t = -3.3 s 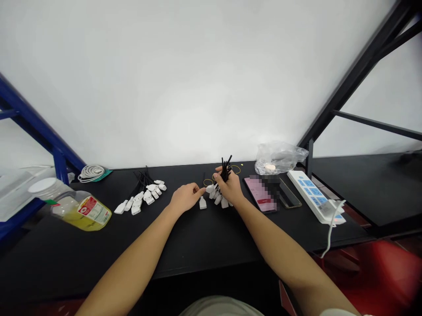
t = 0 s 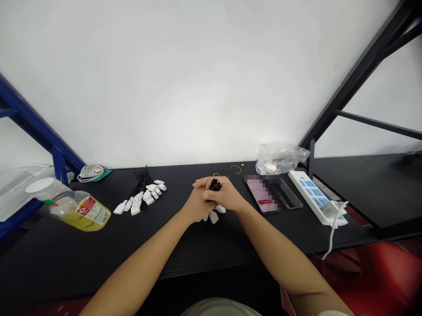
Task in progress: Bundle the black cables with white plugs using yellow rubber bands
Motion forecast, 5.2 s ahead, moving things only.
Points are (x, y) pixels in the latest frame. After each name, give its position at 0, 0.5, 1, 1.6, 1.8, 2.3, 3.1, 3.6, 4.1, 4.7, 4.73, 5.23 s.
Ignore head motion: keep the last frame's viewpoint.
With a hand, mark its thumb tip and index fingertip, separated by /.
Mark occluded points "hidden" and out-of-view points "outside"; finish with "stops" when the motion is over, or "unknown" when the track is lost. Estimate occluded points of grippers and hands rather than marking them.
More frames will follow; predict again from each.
bundle of black cables with white plugs: (214, 195) (201, 192) (200, 192) (198, 193) (197, 192) (198, 191) (199, 182) (202, 190) (198, 190) (203, 191) (204, 191) (202, 197)
yellow rubber band: (210, 183) (210, 183) (211, 184) (208, 182) (208, 184) (212, 177) (197, 186) (213, 182) (206, 183) (214, 179) (214, 179) (217, 182)
left hand: (216, 198)/(222, 191) (209, 182)/(205, 194) (209, 183)/(207, 194) (209, 185)/(206, 186) (205, 183)/(201, 190) (209, 188)/(203, 191) (207, 185)/(205, 188) (211, 188)/(211, 184) (204, 183)/(203, 188) (210, 189)/(208, 193) (210, 190)/(209, 194) (213, 196)/(213, 195)
right hand: (200, 197)/(207, 196) (215, 176)/(214, 177) (211, 185)/(211, 186) (208, 179)/(209, 181) (209, 179)/(210, 177) (217, 176)/(220, 166) (195, 214)/(197, 211) (217, 168)/(219, 180) (214, 181)/(215, 188) (216, 178)/(210, 171) (215, 180)/(209, 172) (210, 185)/(208, 177)

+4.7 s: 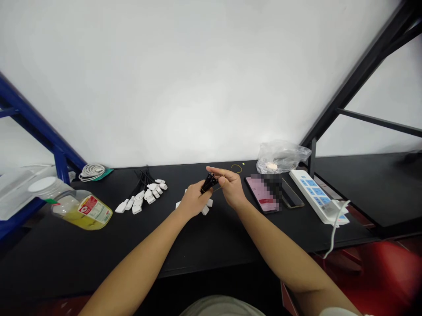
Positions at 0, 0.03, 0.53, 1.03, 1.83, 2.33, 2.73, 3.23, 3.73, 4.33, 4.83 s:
bundle of black cables with white plugs: (204, 190) (204, 190) (199, 196) (200, 188) (201, 190) (203, 179) (211, 180) (209, 190) (189, 189) (202, 162) (219, 163)
yellow rubber band: (215, 178) (215, 178) (218, 181) (205, 185) (207, 183) (208, 179) (218, 174) (207, 176) (198, 178) hidden hidden
left hand: (211, 188)/(209, 192) (211, 189)/(210, 193) (214, 195)/(214, 194) (210, 188)/(209, 190) (209, 183)/(205, 187) (210, 183)/(211, 185) (216, 191)/(216, 194) (215, 193)/(214, 198) (204, 175)/(204, 183) (206, 151)/(205, 154) (212, 171)/(218, 169)
right hand: (217, 177)/(211, 170) (216, 179)/(210, 171) (211, 184)/(209, 176) (203, 201)/(200, 203) (214, 179)/(216, 185) (213, 177)/(210, 171) (211, 187)/(212, 173) (209, 191)/(212, 176) (206, 185)/(208, 178) (219, 183)/(218, 179) (228, 179)/(229, 178)

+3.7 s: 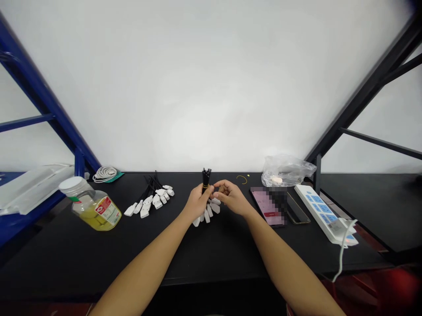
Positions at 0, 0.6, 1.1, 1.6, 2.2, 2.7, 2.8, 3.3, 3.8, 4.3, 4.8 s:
bundle of black cables with white plugs: (206, 196) (214, 170) (235, 173) (224, 180) stops
bundle of black cables with white plugs: (151, 197) (151, 197) (151, 197) (151, 197) (151, 197) (151, 197) (151, 197) (151, 197) (218, 193) (217, 194) (215, 201)
left hand: (212, 184)/(211, 191) (213, 161)/(211, 164) (218, 180)/(224, 179) (202, 186)/(211, 179) (159, 187)/(156, 185) (162, 187)/(159, 185) (161, 185)/(159, 182) (211, 194)/(213, 191) (173, 184)/(166, 184) (189, 180)/(189, 178) (217, 201)/(214, 204)
right hand: (213, 193)/(215, 187) (224, 193)/(223, 189) (233, 189)/(234, 189) (234, 188)/(234, 188) (233, 187)/(233, 187) (234, 184)/(233, 185) (235, 181)/(234, 182) (219, 188)/(216, 187) (220, 188)/(221, 191) (217, 190)/(218, 193) (214, 196)/(218, 198)

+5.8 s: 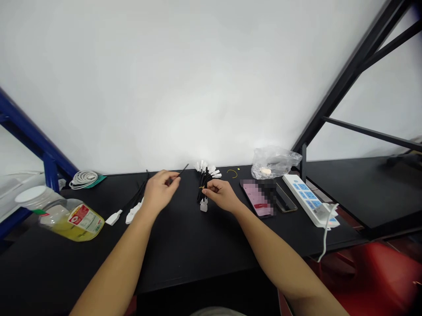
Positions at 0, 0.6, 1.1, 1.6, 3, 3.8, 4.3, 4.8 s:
left hand: (178, 179)/(179, 177) (203, 194)/(199, 196) (169, 179)/(165, 181) (149, 187)/(149, 185) (155, 185)/(152, 188) (199, 198)/(198, 198) (202, 200)/(198, 199) (174, 188)/(172, 188)

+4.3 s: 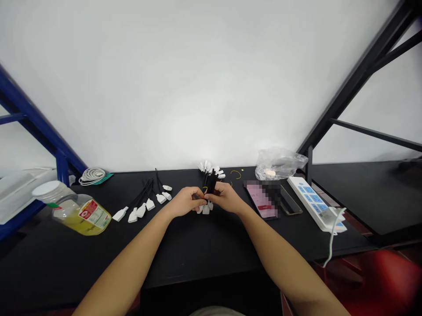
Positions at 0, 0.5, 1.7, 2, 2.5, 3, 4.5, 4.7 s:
left hand: (206, 200)/(202, 198) (179, 187)/(177, 187) (208, 213)/(196, 210) (214, 220)/(198, 215) (178, 179)/(168, 187) (172, 194)/(167, 192) (153, 193)/(151, 191) (162, 180)/(162, 178)

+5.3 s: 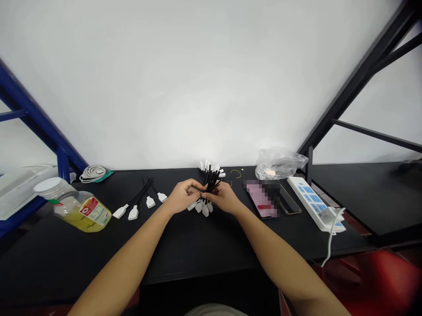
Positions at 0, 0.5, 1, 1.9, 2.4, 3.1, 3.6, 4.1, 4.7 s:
left hand: (202, 193)/(202, 191) (160, 182)/(154, 184) (149, 190)/(148, 190) (195, 183)/(194, 182) (147, 193)/(146, 190) (207, 188)/(205, 187) (162, 179)/(153, 186) (172, 185)/(171, 190) (187, 180)/(182, 185)

